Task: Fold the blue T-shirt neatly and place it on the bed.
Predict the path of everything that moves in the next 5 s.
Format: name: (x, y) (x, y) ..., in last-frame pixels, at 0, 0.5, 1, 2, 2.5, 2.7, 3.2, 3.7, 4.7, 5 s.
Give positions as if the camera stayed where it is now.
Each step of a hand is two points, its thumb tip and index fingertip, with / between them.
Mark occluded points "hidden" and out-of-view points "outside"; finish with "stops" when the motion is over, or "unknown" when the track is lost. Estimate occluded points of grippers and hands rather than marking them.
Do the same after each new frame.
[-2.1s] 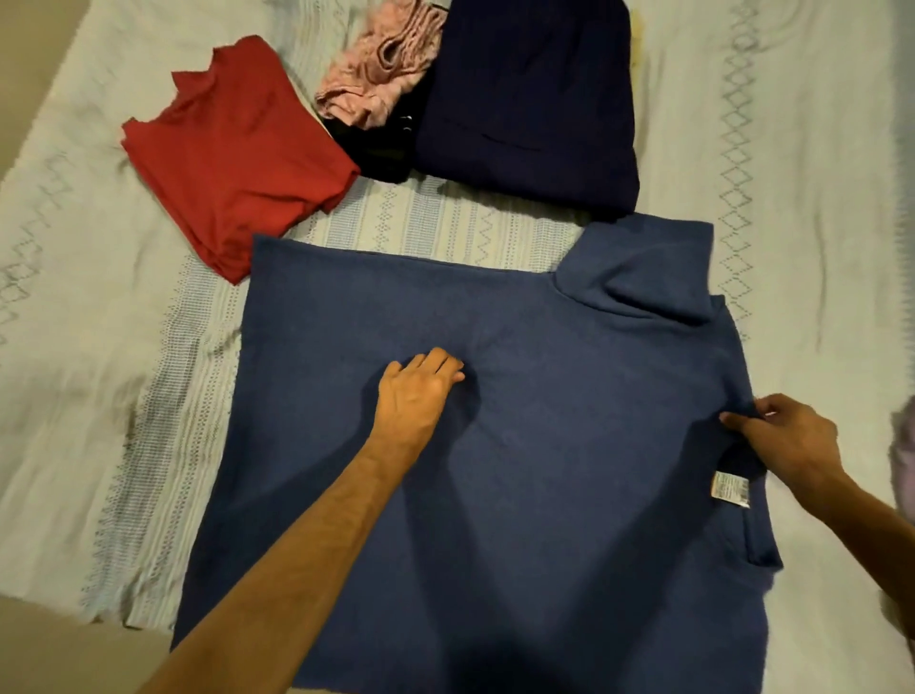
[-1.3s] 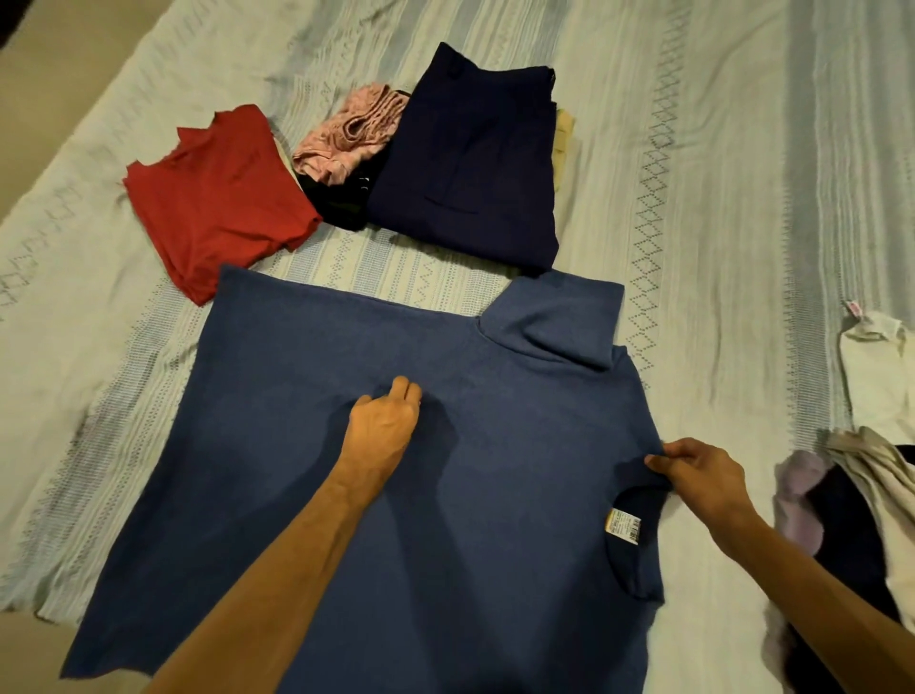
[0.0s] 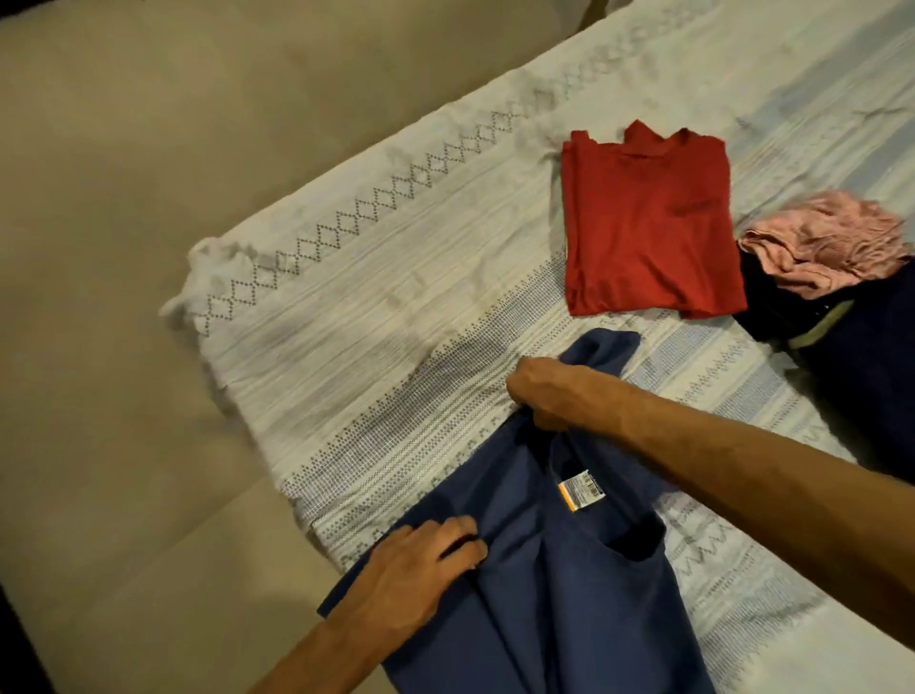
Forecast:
blue T-shirt: (536, 558) (911, 651) hidden hidden hidden hidden hidden hidden outside outside
left hand: (440, 577)/(483, 552) (452, 541)/(511, 568) unknown
right hand: (542, 401)/(539, 401) outside unknown

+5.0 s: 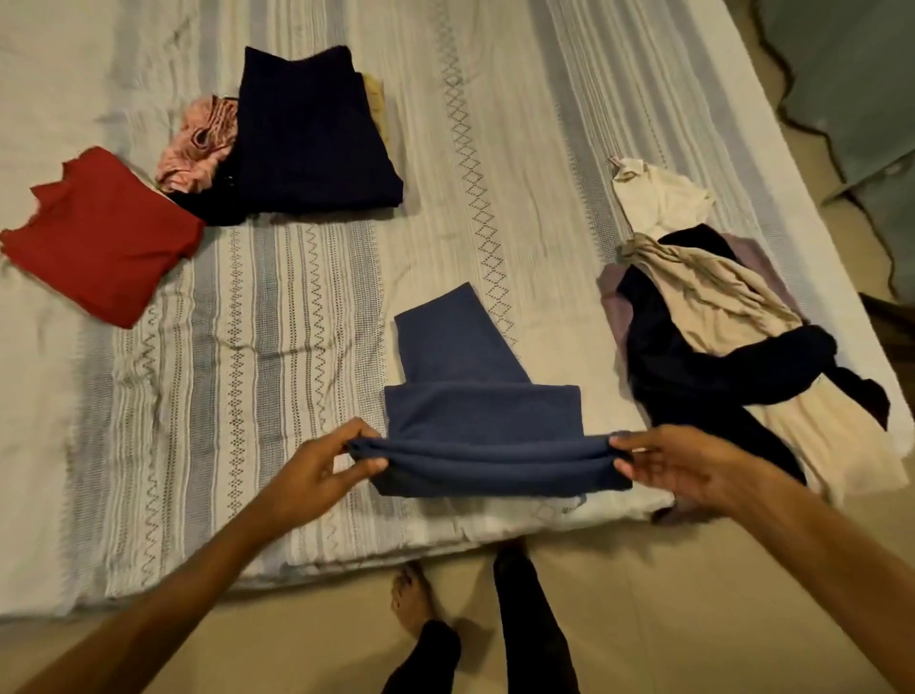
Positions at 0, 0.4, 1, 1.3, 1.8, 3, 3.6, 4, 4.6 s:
blue T-shirt: (483, 429) (475, 366) (488, 348) (488, 352) (496, 348) (485, 424) (500, 448) (468, 432) outside
left hand: (382, 449)/(382, 438) (397, 301)/(399, 311) (410, 280)/(411, 294) (412, 287)/(403, 290) (417, 364)/(400, 364) (439, 491)/(431, 498) (473, 448)/(463, 434) (435, 445)/(430, 423) (24, 290)/(27, 269)
right hand: (611, 436)/(609, 434) (547, 315)/(555, 321) (563, 304)/(565, 307) (561, 314)/(565, 305) (563, 412)/(565, 409) (485, 485)/(497, 470) (515, 493)/(523, 464) (501, 441)/(490, 403) (81, 210)/(82, 219)

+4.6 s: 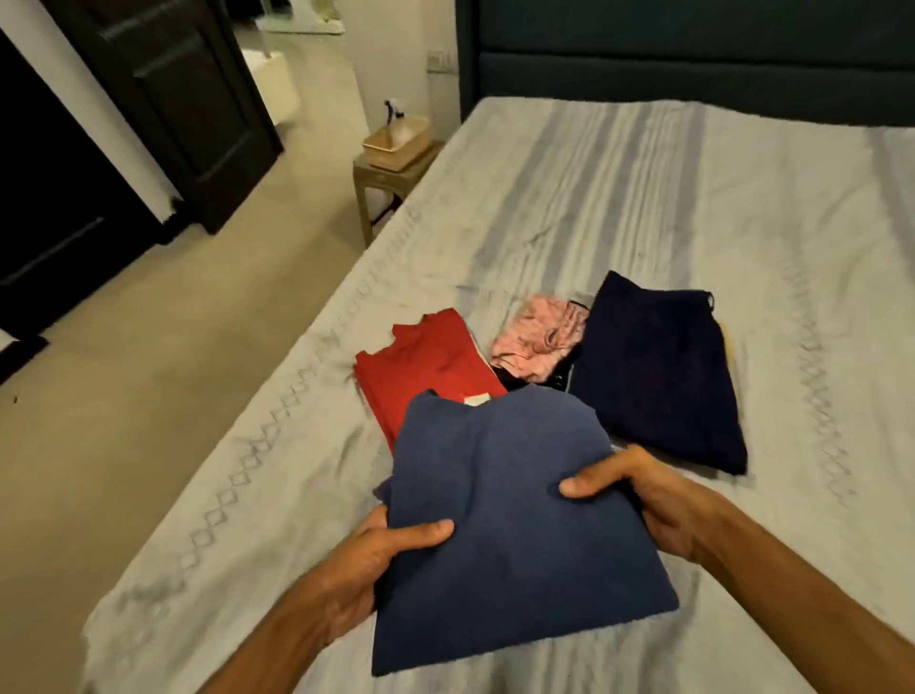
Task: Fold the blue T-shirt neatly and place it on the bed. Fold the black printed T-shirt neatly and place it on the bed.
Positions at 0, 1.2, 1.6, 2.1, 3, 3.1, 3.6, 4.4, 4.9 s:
blue T-shirt: (508, 522) (432, 386) stops
left hand: (448, 516)/(439, 473) (422, 423)/(423, 418) (429, 433)/(428, 430) (577, 608)/(578, 602) outside outside outside outside unknown
right hand: (560, 483)/(531, 469) (481, 395)/(490, 391) (489, 417)/(493, 421) (630, 576)/(632, 582) outside outside outside unknown

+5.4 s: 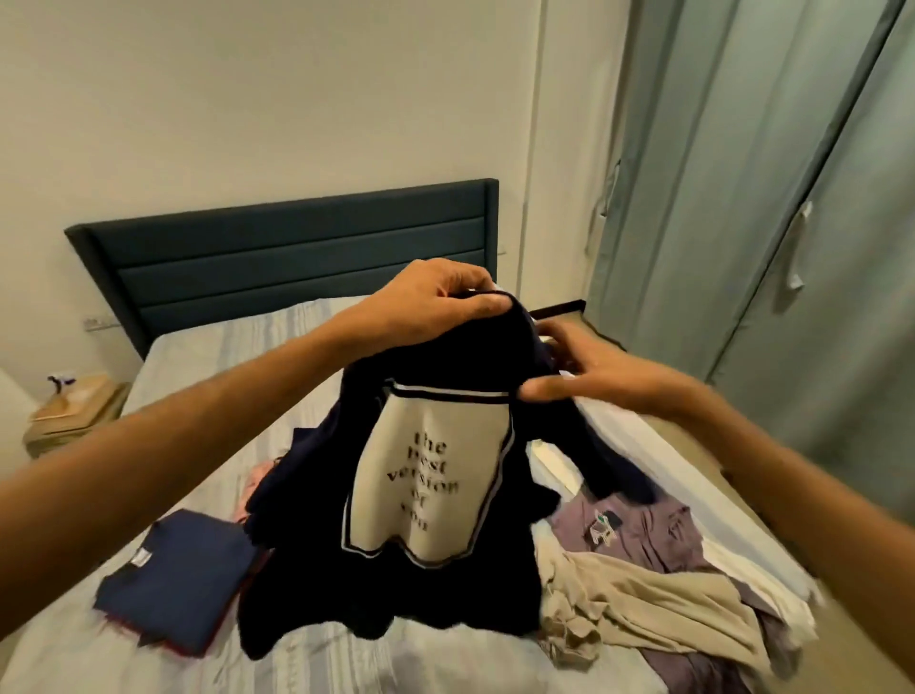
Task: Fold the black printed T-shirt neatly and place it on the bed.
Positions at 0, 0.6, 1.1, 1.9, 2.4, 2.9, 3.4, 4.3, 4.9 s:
black printed T-shirt: (429, 479) (438, 495) (515, 550) (427, 544) (449, 540) (518, 500) (577, 519) hidden hidden
beige garment: (643, 604) (643, 604) (643, 604) (613, 566) (607, 558) (638, 552) stops
left hand: (506, 296)/(499, 311) (358, 466)/(366, 452) (331, 475)/(342, 464) (424, 499)/(425, 509) (455, 495)/(464, 495) (534, 447)/(536, 452) (483, 489)/(489, 489) outside outside
right hand: (522, 390)/(524, 363) (548, 326)/(553, 352) (523, 449)/(541, 461) (540, 565)/(548, 543) (608, 512)/(612, 513) (551, 464)/(548, 457) (603, 418)/(601, 425) unknown

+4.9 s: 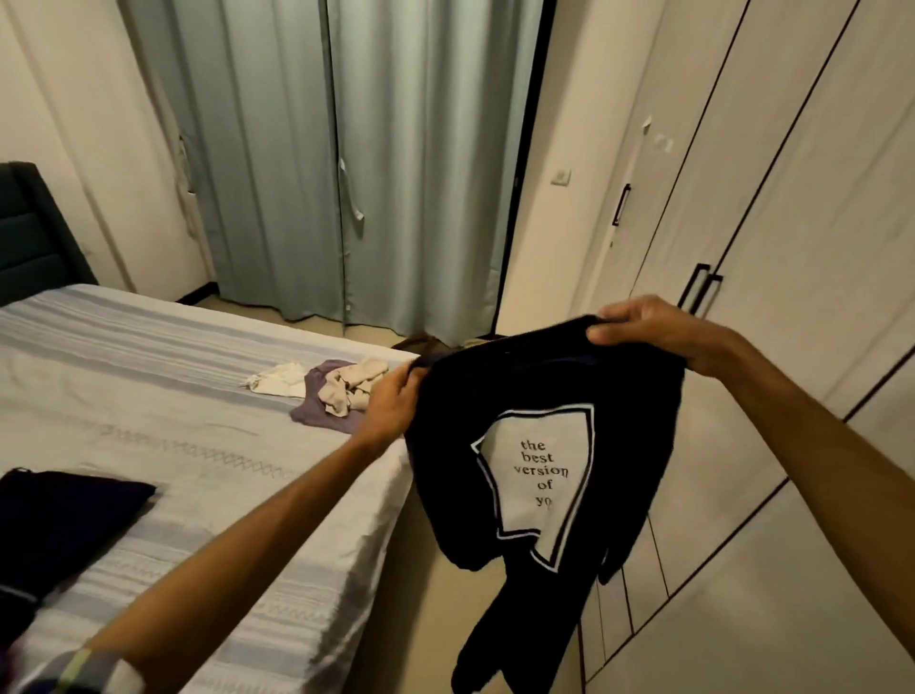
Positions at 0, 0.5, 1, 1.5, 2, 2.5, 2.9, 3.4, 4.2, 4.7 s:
black printed T-shirt: (536, 465) (391, 452) (352, 456) (317, 450) (169, 515) (150, 535) (256, 534) (282, 490) (269, 524) (284, 512)
left hand: (423, 368)/(437, 367) (350, 337)/(323, 343) (243, 320)/(247, 330) (185, 350)/(165, 367) (11, 439)/(14, 439) (89, 380)/(83, 385) (243, 440)/(239, 442) (270, 424)/(264, 421) (344, 546)/(323, 537) (321, 607)/(320, 592)
right hand: (586, 343)/(581, 334) (548, 376)/(534, 378) (447, 350)/(448, 360) (411, 322)/(412, 329) (294, 445)/(318, 466) (280, 439)/(285, 457) (337, 456)/(348, 468) (356, 442)/(368, 445) (419, 468)/(420, 468) (393, 506)/(390, 504)

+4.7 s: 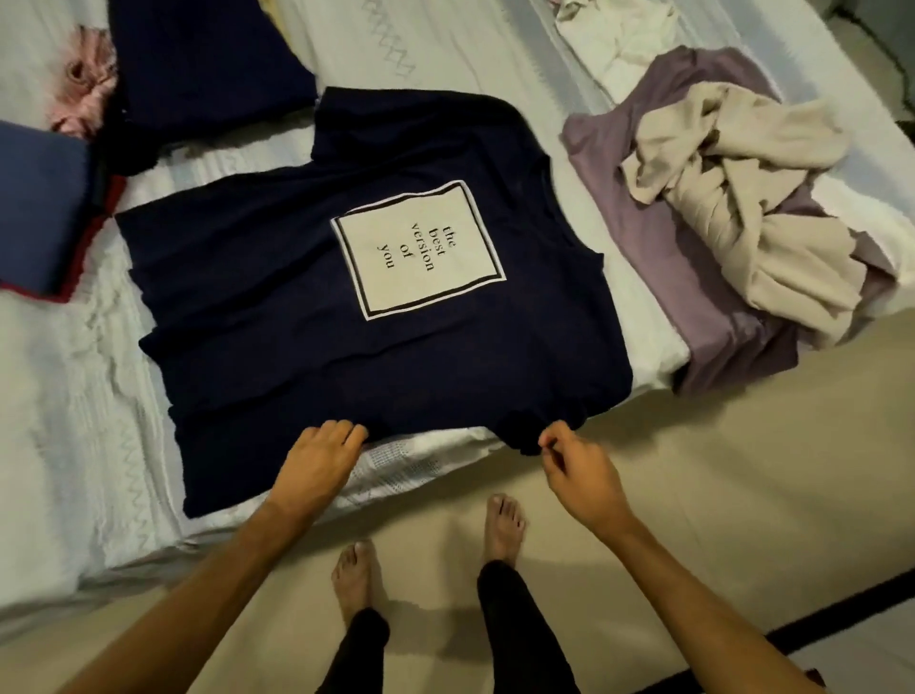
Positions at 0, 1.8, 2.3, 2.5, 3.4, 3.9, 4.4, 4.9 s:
black printed T-shirt: (386, 301) (271, 311) (275, 303) (287, 302) (344, 273) (363, 241) (372, 214) (372, 238)
left hand: (340, 460)/(352, 443) (220, 531)/(219, 543) (216, 487)/(198, 469) (253, 437)/(223, 404) (310, 189)/(302, 168) (368, 108)/(353, 124) (369, 27)/(366, 32) (360, 72)/(339, 48)
right hand: (539, 451)/(537, 445) (144, 196)/(144, 163) (181, 251)/(181, 218) (215, 240)/(213, 207) (394, 108)/(404, 80) (432, 56)/(439, 54) (443, 18)/(434, 5) (480, 42)/(496, 53)

